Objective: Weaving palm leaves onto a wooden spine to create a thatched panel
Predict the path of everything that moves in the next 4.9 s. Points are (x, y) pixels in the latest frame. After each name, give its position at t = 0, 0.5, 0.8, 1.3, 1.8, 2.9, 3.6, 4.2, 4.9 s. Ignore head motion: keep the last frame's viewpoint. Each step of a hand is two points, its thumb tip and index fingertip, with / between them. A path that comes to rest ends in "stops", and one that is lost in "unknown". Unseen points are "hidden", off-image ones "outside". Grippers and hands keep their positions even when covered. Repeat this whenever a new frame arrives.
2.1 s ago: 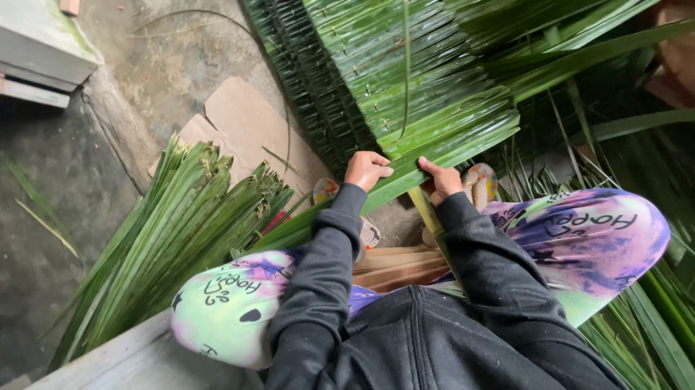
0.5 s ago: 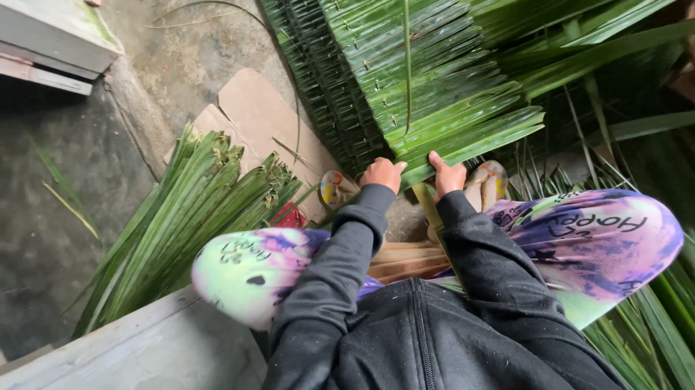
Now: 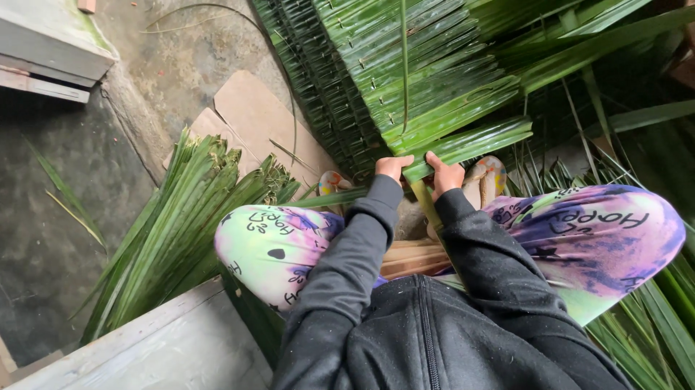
thatched palm panel on wooden spine: (418, 67) (418, 67) (418, 67) (418, 67) (418, 67) (418, 67) (418, 67) (399, 64) (394, 64)
folded green palm leaf: (434, 158) (446, 149) (485, 122) (506, 102) (511, 95) (488, 152) (485, 132) (489, 127) (488, 123)
left hand: (413, 155)/(404, 157) (410, 150)/(399, 152) (411, 145)/(393, 148) (409, 150)/(387, 152) (407, 151)/(388, 151) (389, 153)/(398, 161) (384, 139)/(391, 146) (397, 142)/(392, 146) (403, 137)/(395, 140)
right hand: (427, 149)/(439, 158) (427, 148)/(435, 160) (438, 141)/(456, 142) (445, 125)/(463, 123) (442, 114)/(469, 123) (461, 140)/(478, 161) (459, 122)/(466, 136) (453, 116)/(465, 135) (453, 111)/(463, 128)

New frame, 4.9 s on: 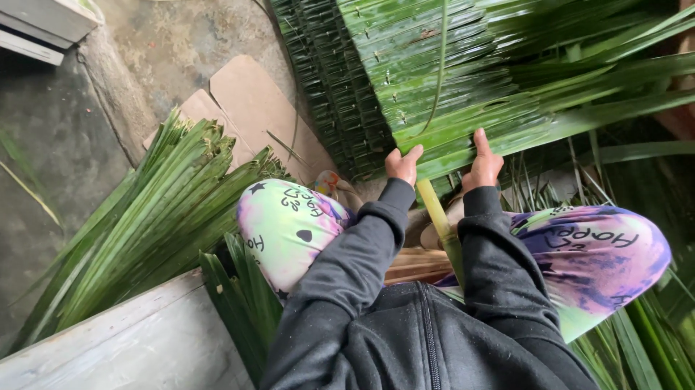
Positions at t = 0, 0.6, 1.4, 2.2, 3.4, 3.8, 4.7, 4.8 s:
thatched palm panel on wooden spine: (443, 67) (441, 67) (451, 71) (468, 76) (455, 83) stops
thin green stitching strip: (442, 65) (442, 65) (442, 65) (410, 91) (425, 144) (428, 149) (423, 153) (420, 142)
left hand: (424, 143)/(414, 145) (421, 142)/(410, 143) (394, 114)/(386, 92) (373, 63)/(383, 63) (416, 141)/(411, 140) (418, 140)/(412, 141) (415, 140)/(412, 139) (409, 141)/(403, 137)
right hand: (479, 122)/(484, 141) (461, 125)/(467, 141) (426, 136)/(440, 146) (432, 148)/(434, 150) (429, 144)/(441, 150) (428, 143)/(441, 150) (432, 139)/(441, 144) (432, 139)/(441, 144)

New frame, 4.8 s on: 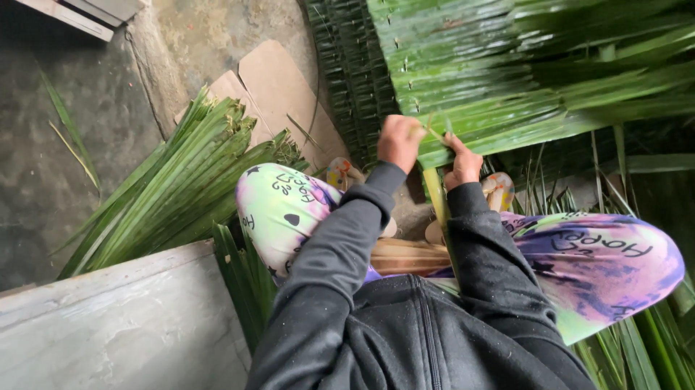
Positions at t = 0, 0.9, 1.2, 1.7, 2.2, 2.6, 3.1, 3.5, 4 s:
thin green stitching strip: (434, 132) (435, 130) (436, 131) (437, 131) (439, 129) (434, 133) (439, 151) (453, 194) (465, 206)
left hand: (424, 131)/(418, 126) (410, 157)/(407, 155) (419, 169)/(417, 164) (420, 164)/(426, 158) (416, 163)/(424, 161) (408, 147)/(408, 142) (444, 134)/(448, 134) (506, 252)/(520, 258) (542, 306)/(566, 297)
right hand: (448, 131)/(458, 138) (450, 129)/(457, 137) (452, 129)/(458, 137) (456, 131)/(460, 139) (456, 133)/(460, 138) (454, 133)/(462, 141) (456, 140)/(468, 148) (451, 127)/(465, 139) (451, 129)/(453, 132)

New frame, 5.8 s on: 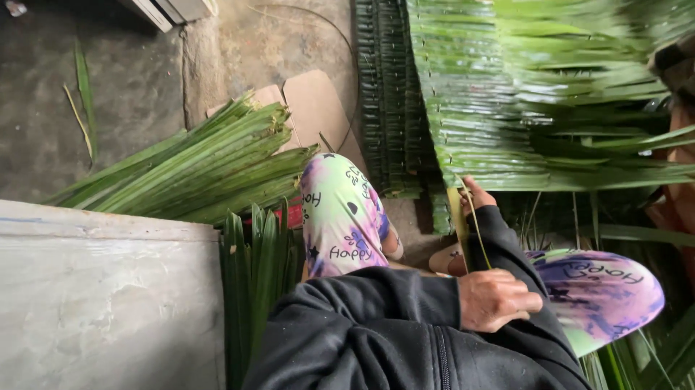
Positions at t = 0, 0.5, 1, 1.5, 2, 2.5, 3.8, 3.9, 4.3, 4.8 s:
thatched palm panel on wooden spine: (510, 97) (469, 120) (464, 144) (467, 147) (460, 148) (459, 146) (467, 125) (488, 119) (510, 115) (515, 106)
thin green stitching strip: (478, 227) hidden hidden hidden hidden hidden hidden hidden (541, 145) (541, 145)
long green palm leaf: hidden hidden (267, 242) (267, 242) (246, 243) (274, 245) (277, 248) (279, 243) (282, 233) (287, 234)
left hand: (520, 312)/(535, 302) (224, 235)/(220, 228) (291, 274)/(281, 273) (281, 274)/(273, 270) (267, 271)/(245, 273) (275, 282)/(264, 274) (282, 266)/(271, 254) (282, 264)/(271, 251) (289, 255)/(268, 242) (291, 256)/(270, 242)
right hand: (471, 176)/(461, 183) (522, 176)/(510, 180) (513, 171)/(506, 164) (516, 173)/(513, 172) (511, 171)/(509, 171) (514, 175)/(511, 174) (478, 190)/(466, 197) (481, 191)/(474, 201) (464, 205)/(460, 215) (465, 199)/(456, 203)

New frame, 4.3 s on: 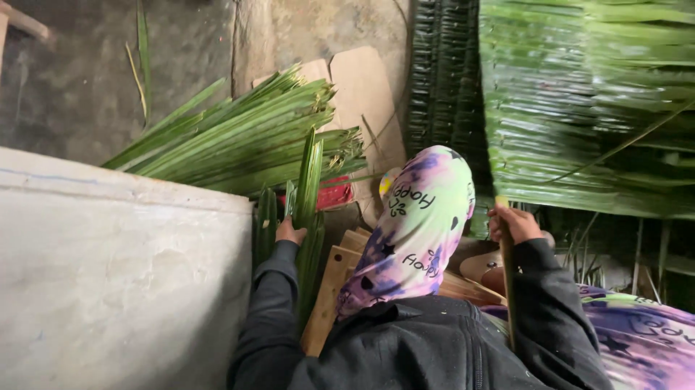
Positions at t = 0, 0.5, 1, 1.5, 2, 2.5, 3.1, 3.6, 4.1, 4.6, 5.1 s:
thatched palm panel on wooden spine: (576, 108) (596, 89) (607, 74) (632, 85) (663, 103) stops
long green palm leaf: (304, 206) (310, 206) (306, 209) (324, 51) outside (456, 155) (374, 130) (369, 139) stops
thin pale tying string: hidden hidden hidden hidden hidden hidden hidden (504, 224) (500, 232) (511, 244) (506, 245)
left hand: (309, 228)/(290, 212) (311, 229)/(292, 213) (306, 228)/(290, 212) (284, 124)/(278, 97) (567, 185)/(558, 176) (473, 162)/(474, 164) (410, 160)/(409, 139) (501, 209)/(495, 215) (486, 221)/(487, 223) (478, 254)/(473, 251) (501, 232)/(492, 234)
right hand: (497, 203)/(491, 212) (500, 196)/(489, 200) (506, 179)/(496, 188) (517, 188)/(502, 199) (505, 231)/(506, 228) (498, 240)/(496, 232) (528, 245)/(524, 234) (528, 231)/(526, 210) (516, 239)/(513, 235) (524, 243)/(521, 239) (524, 252)/(526, 250)

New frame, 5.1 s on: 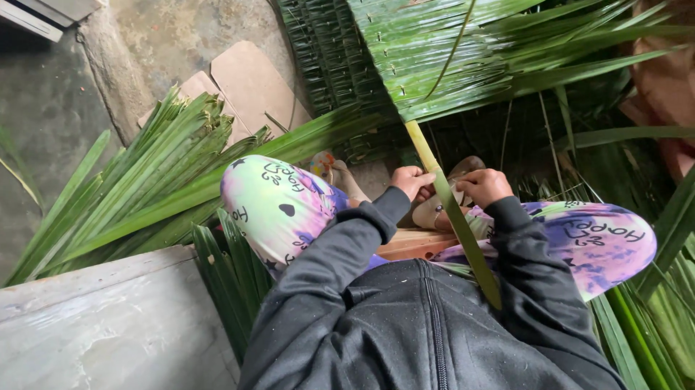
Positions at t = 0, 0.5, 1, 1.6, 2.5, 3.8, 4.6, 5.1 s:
thatched palm panel on wooden spine: (458, 54) (458, 54) (458, 54) (458, 54) (458, 54) (455, 46) (449, 22) (444, 21)
thin pale tying string: (443, 186) (428, 185) (440, 190) (442, 182) (426, 194) (391, 107) (419, 125) (361, 81)
left hand: (434, 177)/(428, 181) (433, 177)/(428, 183) (433, 181)/(428, 186) (429, 184)/(424, 185) (426, 176)/(423, 178) (419, 114)/(419, 120) (413, 115)/(417, 118) (409, 85)/(410, 90)
right hand: (460, 186)/(461, 183) (512, 159)/(537, 144) (455, 195)/(453, 191) (457, 174)/(458, 169) (432, 178)/(436, 178) (429, 176)/(431, 178) (429, 172)/(428, 173) (429, 169)/(426, 168)

